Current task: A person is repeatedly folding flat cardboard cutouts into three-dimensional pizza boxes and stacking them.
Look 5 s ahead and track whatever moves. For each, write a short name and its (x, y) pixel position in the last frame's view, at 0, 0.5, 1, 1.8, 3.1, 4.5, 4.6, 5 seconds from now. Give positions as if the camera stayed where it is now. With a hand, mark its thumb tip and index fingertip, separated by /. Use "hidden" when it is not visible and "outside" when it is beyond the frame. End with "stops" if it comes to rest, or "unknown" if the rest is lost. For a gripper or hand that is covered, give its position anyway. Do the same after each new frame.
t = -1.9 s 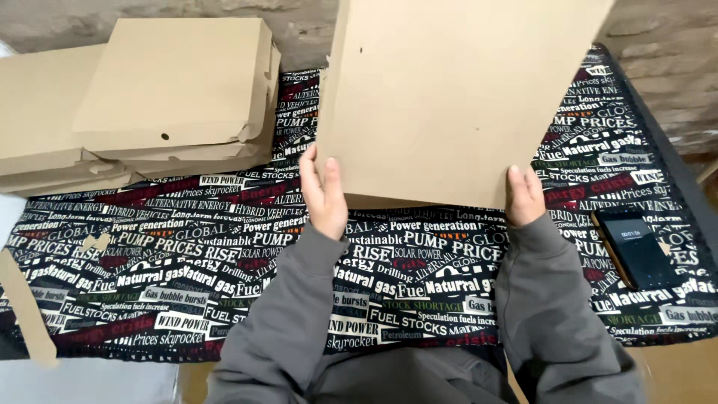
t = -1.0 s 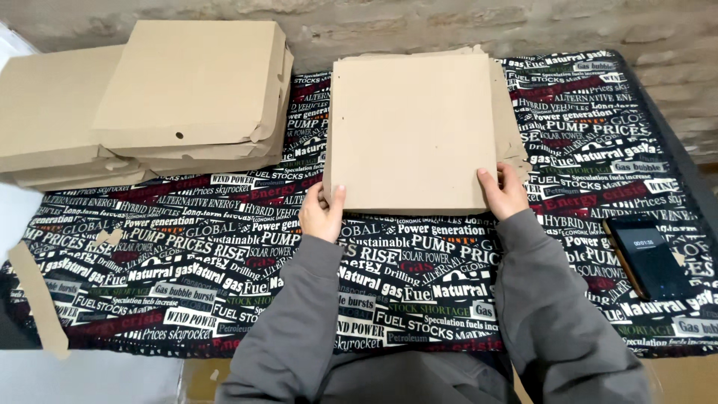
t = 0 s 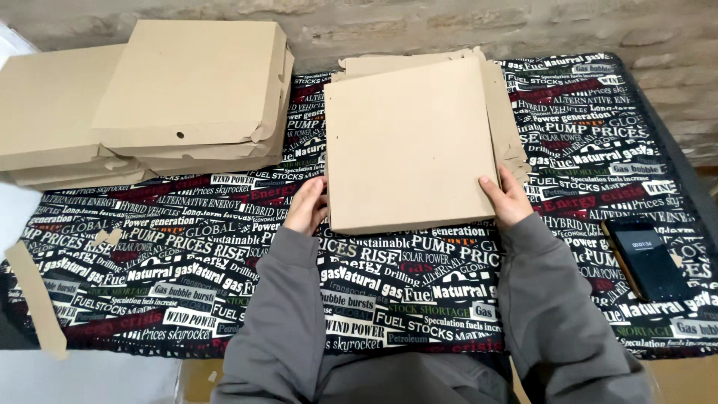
brown cardboard pizza box: (411, 144) (385, 200) (380, 214) (399, 230) (391, 250) (398, 253) stops
left hand: (324, 181)/(329, 174) (288, 168)/(290, 163) (281, 171)/(286, 173) (309, 171)/(315, 167) (309, 171)/(323, 180) (312, 171)/(329, 177) stops
right hand: (481, 174)/(487, 158) (469, 207)/(466, 182) (464, 206)/(462, 191) (464, 183)/(470, 169) (471, 179)/(468, 156) (460, 163)/(454, 157) (457, 166)/(450, 164) (468, 163)/(473, 158)

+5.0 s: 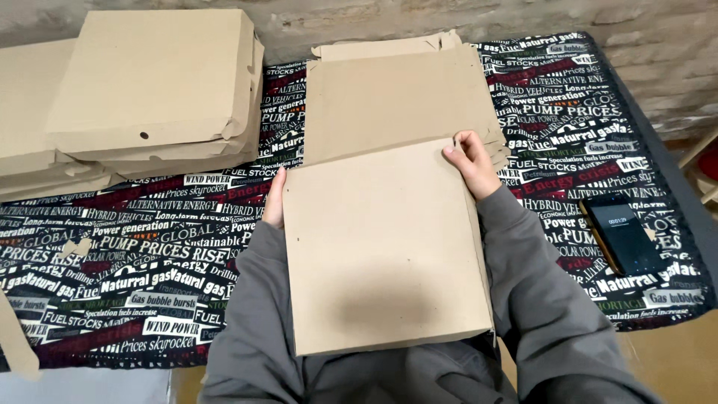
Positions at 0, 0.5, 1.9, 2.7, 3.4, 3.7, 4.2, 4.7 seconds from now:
brown cardboard pizza box: (385, 242) (381, 248) (275, 100) outside outside outside outside outside
left hand: (292, 166)/(309, 172) (287, 165)/(300, 167) (198, 207)/(188, 159) outside (27, 139)/outside (31, 125)/outside (330, 175)/(328, 155) (328, 170)/(330, 163)
right hand: (446, 148)/(451, 143) (442, 150)/(433, 146) (498, 131)/(487, 130) (453, 155)/(452, 150) (452, 158)/(449, 151) (451, 159)/(449, 151) (443, 169)/(442, 155) (449, 157)/(448, 153)

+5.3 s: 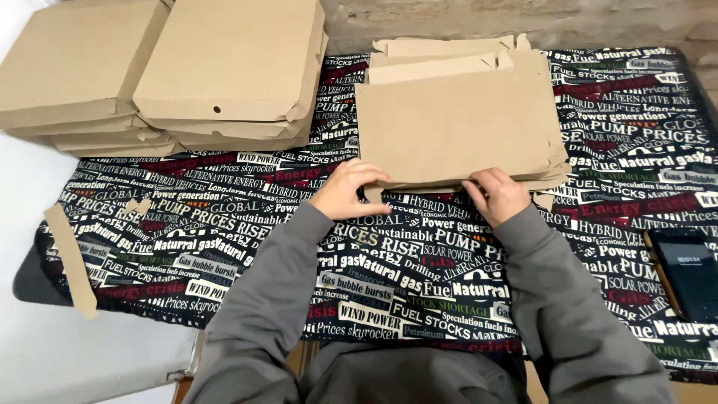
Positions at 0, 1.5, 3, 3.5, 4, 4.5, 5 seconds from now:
foldable cardboard pizza box half: (458, 123) (407, 137) (408, 139) (419, 232) (419, 235) (418, 237) (414, 242)
left hand: (387, 196)/(385, 188) (325, 177)/(324, 157) (434, 227)/(430, 219) (427, 346)/(466, 305) (359, 160)/(354, 144) (346, 163)/(354, 146) (350, 162)/(356, 147)
right hand: (468, 182)/(471, 178) (477, 211)/(468, 186) (472, 184)/(469, 180) (516, 173)/(513, 162) (523, 160)/(521, 154) (507, 155)/(501, 150) (509, 161)/(487, 161)

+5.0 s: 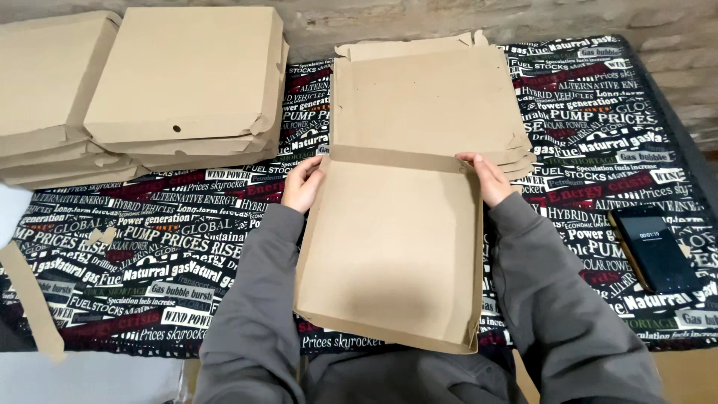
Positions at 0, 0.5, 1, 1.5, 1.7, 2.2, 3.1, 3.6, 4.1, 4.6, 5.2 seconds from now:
foldable cardboard pizza box half: (393, 245) (415, 206) (432, 173) (376, 105) (290, 85) (170, 79) stops
foldable cardboard pizza box half with holes: (426, 101) (426, 101) (426, 101) (426, 101) (426, 101) (426, 101) (424, 118) (417, 127) (413, 128) (411, 124) (378, 127)
left hand: (321, 171)/(326, 156) (313, 172)/(327, 173) (332, 187)/(326, 149) (253, 155)/(251, 125) (175, 156)/(165, 130) (89, 149)/(72, 149) (343, 169)/(350, 169) (354, 200)/(350, 181) (358, 200)/(353, 194) (331, 186)/(329, 181) (434, 206)/(436, 190)
right hand: (476, 157)/(455, 158) (519, 137)/(508, 136) (552, 136)/(533, 137) (530, 137)/(496, 137) (508, 144)/(488, 142) (463, 175)/(465, 156) (455, 175)/(456, 161) (455, 171)/(461, 169) (448, 177)/(455, 176) (467, 171)/(467, 158) (452, 187)/(446, 176)

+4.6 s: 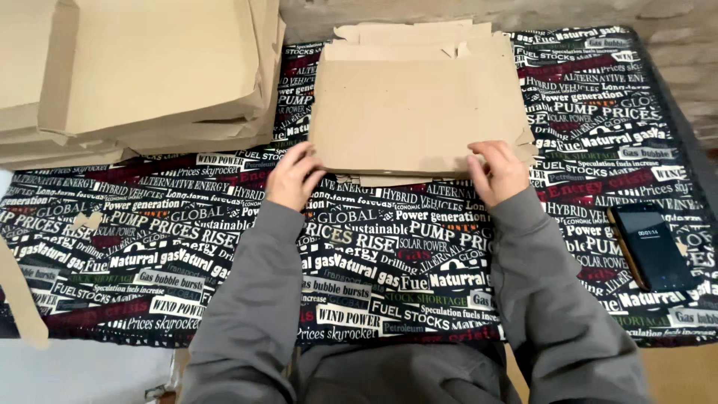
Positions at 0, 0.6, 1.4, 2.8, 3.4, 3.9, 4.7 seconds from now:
foldable cardboard pizza box half with holes: (413, 112) (376, 114) (380, 113) (386, 141) (368, 128) (371, 129) (379, 128)
left hand: (326, 175)/(324, 169) (432, 197)/(433, 182) (432, 193)/(421, 185) (330, 228)/(317, 227) (366, 212)/(362, 188) (425, 215)/(425, 213) (424, 207)/(413, 211)
right hand: (466, 162)/(467, 149) (450, 179)/(444, 167) (443, 175)/(441, 175) (495, 147)/(502, 136) (457, 186)/(444, 164) (439, 187)/(437, 184) (427, 197)/(430, 191)

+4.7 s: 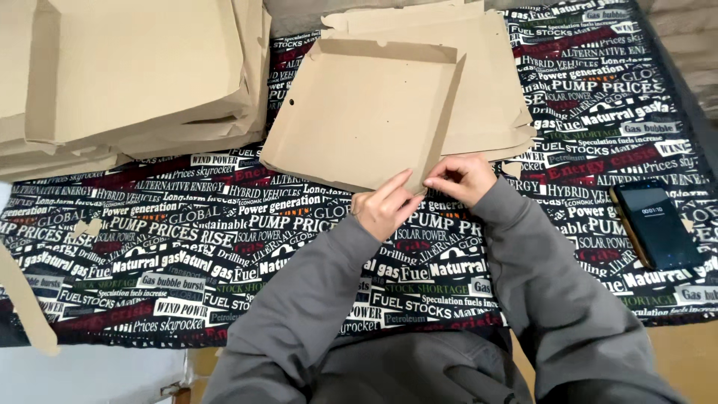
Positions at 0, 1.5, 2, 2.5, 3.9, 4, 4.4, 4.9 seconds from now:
foldable cardboard pizza box half: (137, 62) (131, 66) (427, 80) (424, 136) (393, 157) (389, 164) (376, 197) (389, 234)
foldable cardboard pizza box half with holes: (365, 114) (397, 145) (389, 210) hidden hidden hidden hidden hidden
left hand: (419, 193)/(408, 198) (202, 15)/outside (188, 175)/(136, 118) (346, 217)/(327, 201) (329, 245)/(308, 219) (317, 224)/(307, 209) (276, 151)/(281, 151) (301, 164)/(303, 152)
right hand: (422, 183)/(425, 177) (469, 172)/(493, 188) (518, 164)/(520, 112) (486, 174)/(494, 175) (470, 164)/(474, 160) (468, 168)/(469, 164) (446, 204)/(444, 193) (472, 169)/(475, 155)

